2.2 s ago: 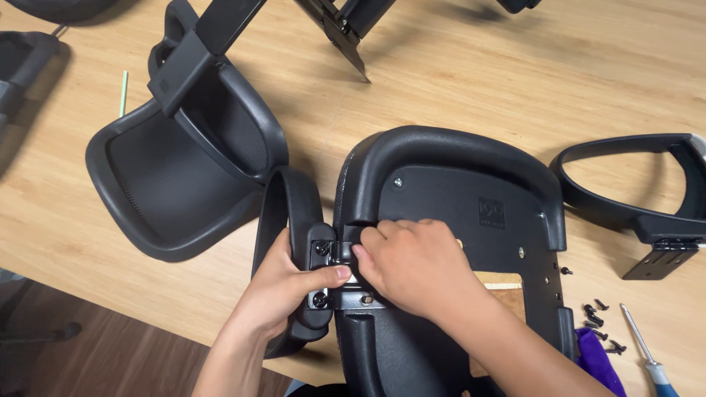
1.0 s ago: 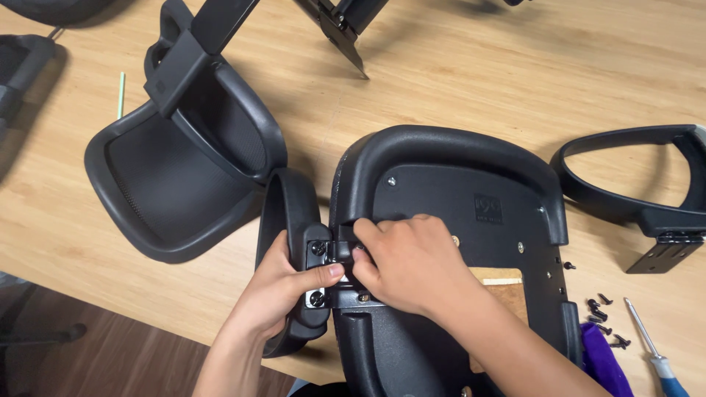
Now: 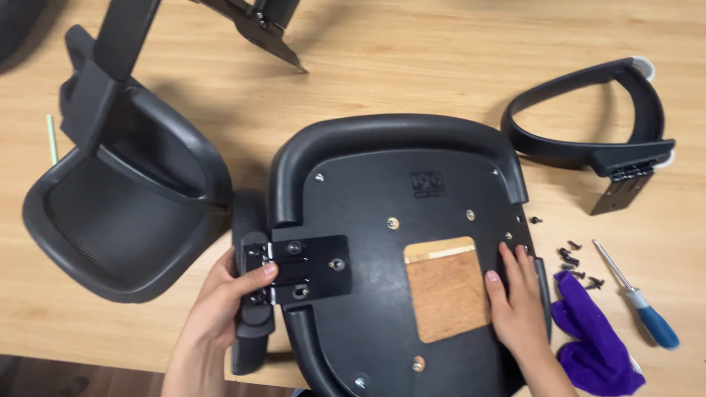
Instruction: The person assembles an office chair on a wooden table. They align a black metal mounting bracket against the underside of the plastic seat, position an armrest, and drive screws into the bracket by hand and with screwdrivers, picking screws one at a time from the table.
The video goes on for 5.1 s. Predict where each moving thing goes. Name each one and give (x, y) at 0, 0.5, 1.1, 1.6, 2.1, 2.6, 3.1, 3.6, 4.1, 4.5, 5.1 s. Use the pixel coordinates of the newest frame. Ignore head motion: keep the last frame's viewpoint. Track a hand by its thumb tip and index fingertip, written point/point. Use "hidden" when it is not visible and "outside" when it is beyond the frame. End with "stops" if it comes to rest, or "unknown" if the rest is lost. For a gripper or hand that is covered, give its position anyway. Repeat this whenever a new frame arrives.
black plastic chair seat: (406, 251) (414, 257) (417, 249) (409, 252) (405, 264) stops
black loop armrest with metal bracket: (254, 273) (254, 276) (256, 272) (249, 274) (249, 262) (250, 261) (255, 264) (235, 280) stops
small black screw: hidden hidden hidden hidden hidden (576, 268) (564, 227) (345, 257) (337, 259) (333, 264) (331, 261)
left hand: (273, 270)/(271, 246) (274, 264)/(272, 242) (276, 258)/(273, 241) (264, 253)/(269, 238) (295, 264)/(267, 225) (290, 260)/(262, 225) (299, 256)/(273, 223) (290, 301)/(271, 283) (301, 319)/(287, 342) (322, 319)/(266, 298) (313, 288)/(286, 279)
right hand: (493, 275)/(504, 247) (492, 282)/(506, 255) (535, 300)/(529, 300) (554, 297)/(564, 288) (551, 299)/(549, 289) (562, 261)/(570, 254) (569, 226)/(573, 223) (357, 264)/(351, 244) (343, 264)/(336, 250) (339, 268)/(334, 256) (337, 265)/(328, 253)

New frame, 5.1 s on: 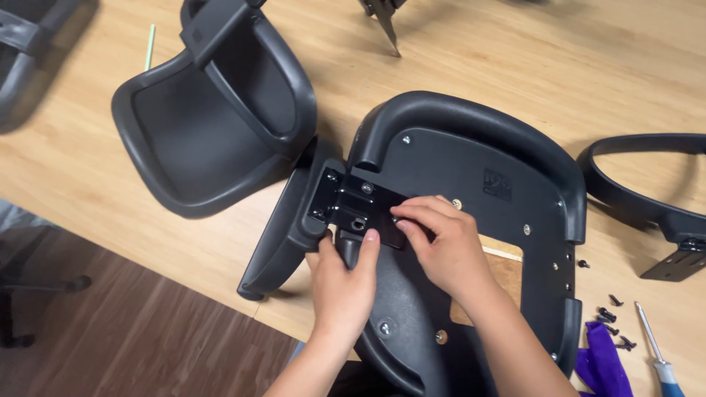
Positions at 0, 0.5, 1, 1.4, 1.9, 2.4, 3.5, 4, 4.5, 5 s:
black plastic chair seat: (463, 240) (455, 241) (454, 240) (457, 237) (465, 235) (465, 235) (465, 235) (467, 230) (450, 212) (453, 215)
black loop armrest with metal bracket: (300, 218) (300, 218) (300, 218) (300, 218) (304, 199) (313, 203) (322, 216) (321, 202) (314, 183) (318, 184)
small black screw: (396, 218) (393, 222) (411, 216) (393, 233) (399, 235) (409, 219) (418, 225) (415, 221) (421, 218) (412, 225)
left hand: (373, 237)/(344, 225) (370, 235)/(362, 240) (359, 264)/(356, 231) (372, 279)/(346, 240) (308, 168)/(301, 168) (330, 199)/(336, 193) (346, 204)/(351, 199) (348, 203)/(353, 189) (350, 205)/(350, 180) (346, 207)/(351, 183)
right hand: (400, 223)/(395, 209) (403, 226)/(399, 211) (410, 224)/(417, 209) (392, 245)/(399, 235) (400, 240)/(403, 231) (413, 227)/(415, 221) (423, 221)/(419, 219) (422, 226)/(422, 210) (432, 225)/(429, 210) (421, 233)/(420, 214)

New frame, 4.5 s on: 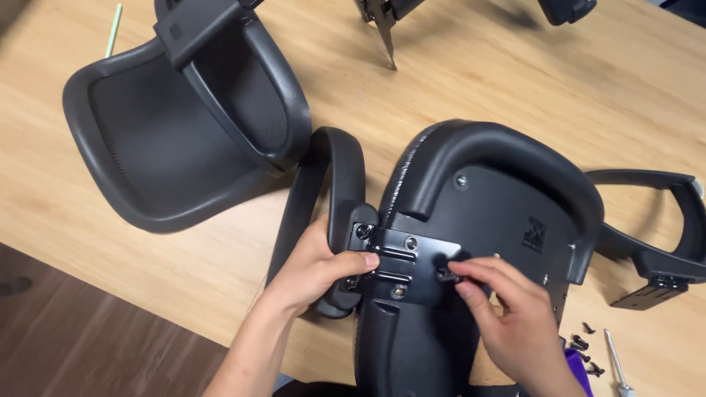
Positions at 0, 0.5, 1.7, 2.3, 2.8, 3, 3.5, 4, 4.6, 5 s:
left hand: (373, 260)/(371, 226) (369, 261)/(371, 229) (371, 260)/(371, 229) (370, 259)/(370, 229) (371, 260)/(368, 232) (370, 260)/(369, 228) (368, 258)/(366, 229) (367, 259)/(369, 230) (365, 260)/(366, 230) (358, 262)/(362, 230)
right hand: (459, 285)/(456, 268) (446, 292)/(446, 270) (426, 275)/(446, 281) (422, 275)/(451, 283) (429, 282)/(446, 274) (419, 274)/(448, 283) (426, 276)/(444, 278) (423, 273)/(445, 277) (422, 274)/(439, 284) (425, 272)/(442, 279)

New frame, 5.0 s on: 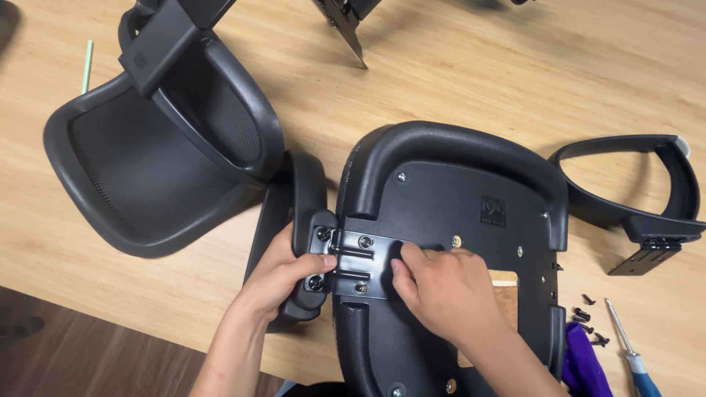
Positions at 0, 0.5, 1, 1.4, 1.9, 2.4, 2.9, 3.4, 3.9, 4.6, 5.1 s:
black loop armrest with metal bracket: (298, 240) (301, 244) (294, 256) (296, 256) (295, 254) (301, 254) (293, 252) stops
small black screw: hidden hidden hidden (586, 312) (524, 298) (409, 273) (360, 285) (358, 287) hidden hidden hidden
left hand: (329, 262)/(333, 232) (325, 264)/(332, 234) (315, 268)/(321, 244) (309, 268)/(314, 248) (304, 262)/(309, 245) (336, 265)/(331, 239) (337, 265)/(331, 233) (338, 266)/(334, 236) (338, 265)/(333, 236) stops
right hand: (396, 263)/(414, 268) (402, 272)/(417, 265) (537, 261)/(541, 259) (580, 311)/(586, 302) (604, 294)/(602, 289) (422, 282)/(424, 271) (370, 296)/(369, 281) (369, 294)/(362, 282) (347, 288)/(368, 288) (357, 289)/(373, 281) (352, 282)/(382, 291)

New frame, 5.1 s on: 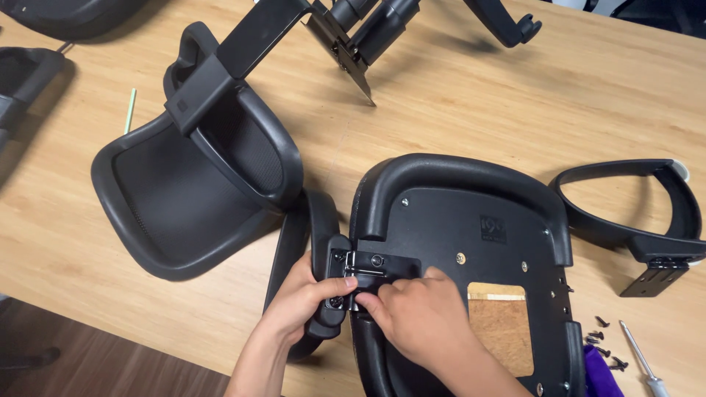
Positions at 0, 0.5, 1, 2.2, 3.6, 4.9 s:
black plastic chair seat: (463, 285) (462, 286) (462, 288) (455, 288) (455, 290) (472, 299)
left hand: (355, 280)/(350, 256) (353, 282)/(349, 256) (352, 285)/(350, 257) (349, 285)/(348, 254) (350, 282)/(349, 256) (340, 271)/(300, 227)
right hand: (366, 302)/(394, 310) (371, 309)/(388, 302) (369, 304)/(388, 313) (366, 299)/(392, 303) (369, 305)/(384, 296) (465, 329)/(479, 288)

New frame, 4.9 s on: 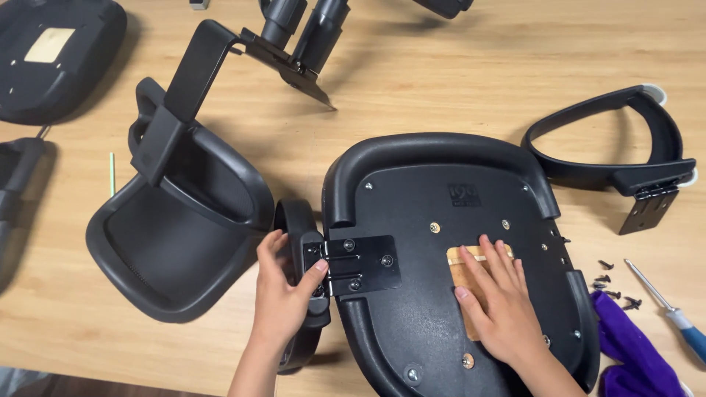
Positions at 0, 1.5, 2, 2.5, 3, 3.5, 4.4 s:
black plastic chair seat: (455, 259) (456, 270) (454, 261) (424, 261) (413, 263) (427, 260) (422, 260)
purple cloth: (631, 351) (631, 351) (631, 351) (631, 351) (631, 351) (607, 347) (613, 355)
left hand: (324, 262)/(281, 231) (452, 301)/(428, 249) (471, 305)/(450, 257) (493, 305)/(465, 251) (478, 307)/(460, 254) (489, 292)/(458, 251) (598, 337)/(593, 319)
right hand: (458, 291)/(463, 249) (493, 320)/(484, 278) (502, 332)/(490, 290) (504, 305)/(506, 276) (534, 298)/(534, 280) (602, 316)/(617, 297) (621, 295)/(617, 282)

